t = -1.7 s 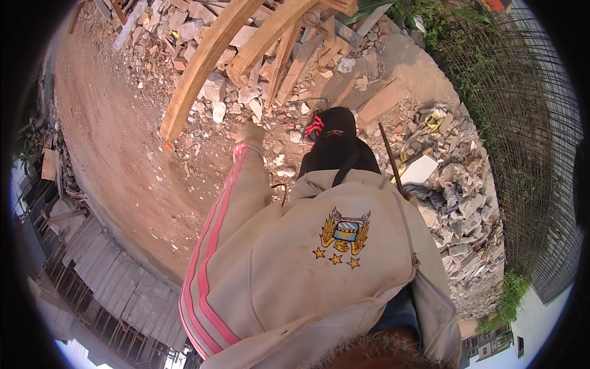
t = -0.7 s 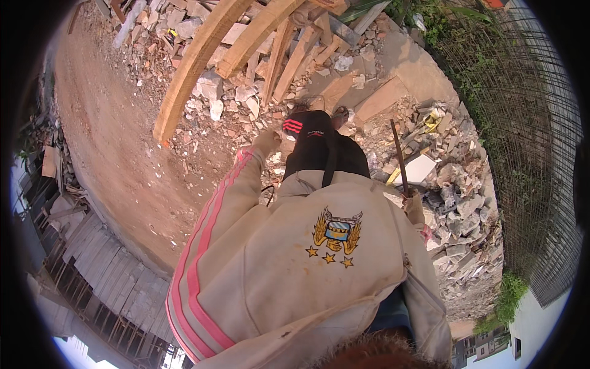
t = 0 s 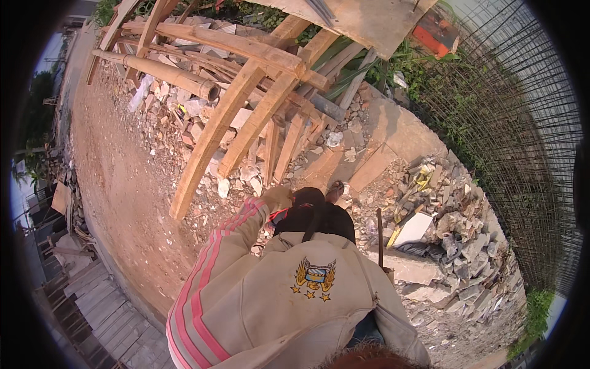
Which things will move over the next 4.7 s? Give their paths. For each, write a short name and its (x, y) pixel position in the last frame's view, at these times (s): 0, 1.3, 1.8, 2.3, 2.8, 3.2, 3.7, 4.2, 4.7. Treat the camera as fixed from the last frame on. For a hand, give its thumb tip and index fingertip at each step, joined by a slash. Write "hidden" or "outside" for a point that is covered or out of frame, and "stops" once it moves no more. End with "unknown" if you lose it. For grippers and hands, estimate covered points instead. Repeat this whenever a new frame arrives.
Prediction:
rusty rebar bending tool: (381, 249) (480, 141) (530, 141) (516, 137) (525, 149) (520, 157) (514, 181) (515, 182) (535, 164)
thin steel rebar rod: hidden outside outside (458, 15) (474, 85) (474, 92) (476, 102) (472, 102) (477, 86)
left hand: (289, 203)/(288, 198) outside outside (498, 115)/(500, 114) (478, 77)/(480, 90) (475, 79)/(483, 94) (474, 82)/(478, 100) (470, 81)/(477, 96) (451, 52)/(464, 60)
right hand: (381, 253)/(379, 255) (452, 168)/(451, 181) (508, 139)/(502, 144) (500, 140)/(497, 136) (514, 168)/(516, 174) (513, 179)/(515, 185) (502, 196)/(504, 204) (503, 197)/(503, 204) (524, 180)/(525, 183)

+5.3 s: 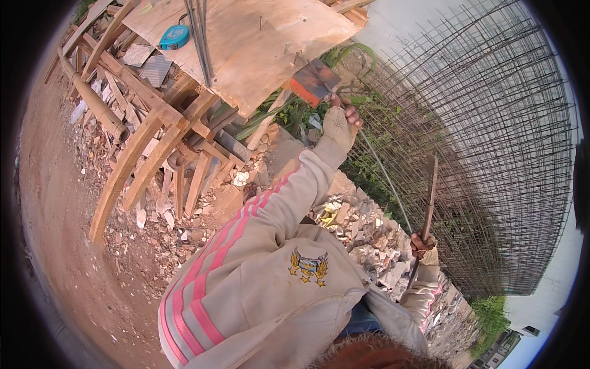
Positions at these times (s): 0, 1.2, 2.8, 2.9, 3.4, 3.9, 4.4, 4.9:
rusty rebar bending tool: (428, 219) (445, 215) (428, 235) (427, 236) (423, 249) (432, 237) (420, 207) (426, 216)
thin steel rebar rod: (367, 141) (381, 140) (370, 147) (369, 147) (373, 149) (367, 151) (355, 136) (362, 143)
left hand: (333, 95)/(344, 104) (336, 92)/(352, 106) (332, 99)/(349, 107) (332, 98)/(349, 105) (336, 91)/(347, 103) (343, 108)/(348, 114) (331, 100)/(343, 104) (345, 109)/(352, 123)
right hand: (413, 234)/(417, 236) (427, 229)/(430, 231) (414, 248)/(416, 249) (412, 250)/(415, 251) (399, 265)/(403, 266) (411, 252)/(413, 251) (409, 225)/(411, 231) (409, 236)/(413, 239)

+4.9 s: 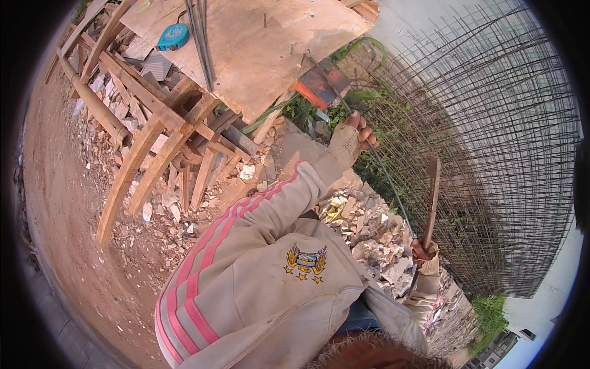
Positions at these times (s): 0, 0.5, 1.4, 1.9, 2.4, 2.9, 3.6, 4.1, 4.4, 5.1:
rusty rebar bending tool: (431, 221) (418, 241) (429, 217) (408, 231) (424, 203) (412, 212) (392, 145) (384, 114) (388, 111) (415, 140)
thin steel rebar rod: (371, 146) (372, 155) (372, 142) (369, 158) (368, 138) (364, 150) (330, 85) (313, 57) (314, 57) (327, 79)
left hand: (354, 112)/(361, 127) (354, 113)/(362, 128) (368, 129)/(371, 133) (361, 135)/(366, 139) (363, 127)/(369, 128) (373, 163)/(372, 165) (305, 57)/(299, 63) (298, 37)/(296, 25) (305, 42)/(299, 34) (298, 40)/(294, 28)
right hand: (413, 240)/(416, 243) (398, 255)/(400, 259) (416, 235)/(418, 238) (391, 251)/(394, 254) (411, 219)/(412, 224) (394, 235)/(396, 238) (378, 168)/(379, 168) (368, 139)/(370, 142) (373, 140)/(376, 143) (409, 161)/(416, 168)

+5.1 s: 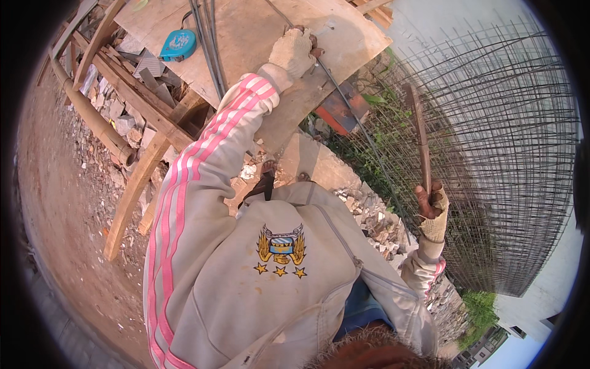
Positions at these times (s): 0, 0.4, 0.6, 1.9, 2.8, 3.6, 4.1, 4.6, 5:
rusty rebar bending tool: (425, 166) (409, 157) (402, 140) (398, 123) (380, 168) (366, 170) (356, 176) (367, 182) (375, 188)
thin steel rebar rod: (343, 97) (340, 102) (336, 101) (332, 107) (347, 118) (347, 120) (342, 128) (350, 125) (356, 121)
left hand: (316, 53)/(312, 39) (302, 48)/(297, 30) (300, 50)/(295, 31) (356, 163)/(362, 170) (279, 201)/(289, 196) (247, 167)/(252, 153) (232, 156)/(236, 148) (251, 175)/(253, 165) (242, 181)/(244, 167)
right hand: (418, 186)/(423, 192) (420, 174)/(423, 178) (418, 154)/(422, 158) (415, 121)/(408, 124) (377, 185)/(387, 183) (363, 181)/(368, 187) (352, 184)/(357, 190) (355, 195)/(359, 200) (362, 192)/(359, 191)

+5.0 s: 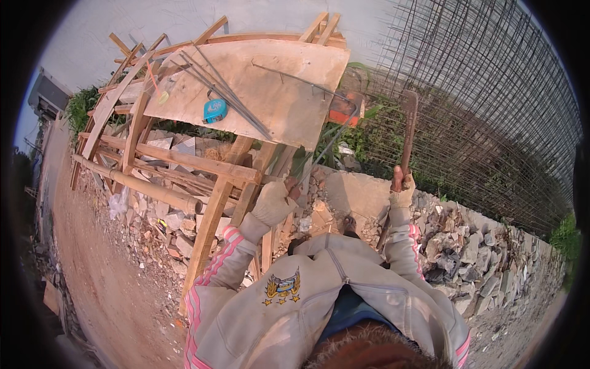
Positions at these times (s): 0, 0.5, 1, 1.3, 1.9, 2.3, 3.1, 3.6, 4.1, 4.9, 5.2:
rusty rebar bending tool: (406, 159) (402, 151) (423, 70) (406, 110) (399, 113) (402, 119) (390, 104) (382, 103) (407, 108) (394, 95) (398, 102)
thin steel rebar rod: (355, 106) (352, 97) (346, 21) (346, 76) (340, 97) (337, 101) (320, 90) (318, 95) stops
left hand: (299, 190)/(297, 181) (307, 201)/(302, 202) (270, 197)/(264, 199) (301, 193)/(296, 191) (285, 184)/(282, 178) (269, 182)/(266, 175) (267, 176)/(262, 177) (304, 114)/(298, 106) (303, 108)/(298, 103) (298, 114)/(287, 103) (301, 111)/(290, 100)
right hand: (398, 166)/(396, 170) (392, 160)/(395, 164) (420, 88)/(416, 85) (406, 128)/(406, 129) (404, 131)/(408, 131) (407, 141)/(411, 143) (393, 121)/(400, 123) (386, 122)/(390, 122) (419, 117)/(423, 124) (402, 92)/(404, 88) (405, 102)/(408, 98)

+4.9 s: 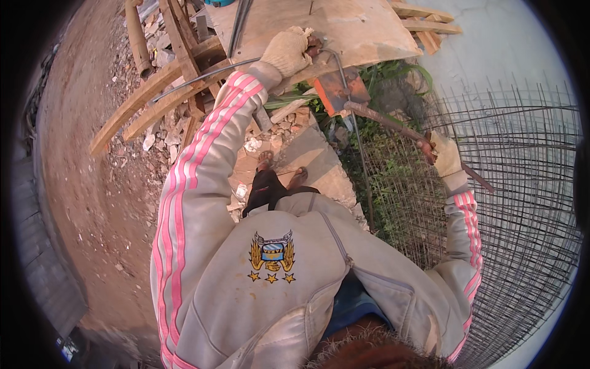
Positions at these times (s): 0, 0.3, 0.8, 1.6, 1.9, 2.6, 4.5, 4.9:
rusty rebar bending tool: (413, 135) (409, 144) (402, 155) (351, 189) (348, 190) (332, 185) (296, 125) (315, 116)
thin steel rebar rod: (334, 53) (336, 53) (342, 54) (356, 79) (349, 77) (347, 75) (312, 7) outside
left hand: (302, 55)/(305, 36) (306, 54)/(308, 36) (316, 50)/(316, 43) (319, 67)/(326, 51) (264, 113)/(284, 97) (252, 124)/(275, 105) (232, 38)/(237, 51) (235, 55)/(249, 66)
right hand: (422, 142)/(429, 141) (414, 152)/(422, 153) (404, 165)/(416, 171) (345, 202)/(354, 206) (340, 202)/(348, 204) (321, 192)/(332, 200) (277, 115)/(285, 106) (294, 99)/(301, 96)

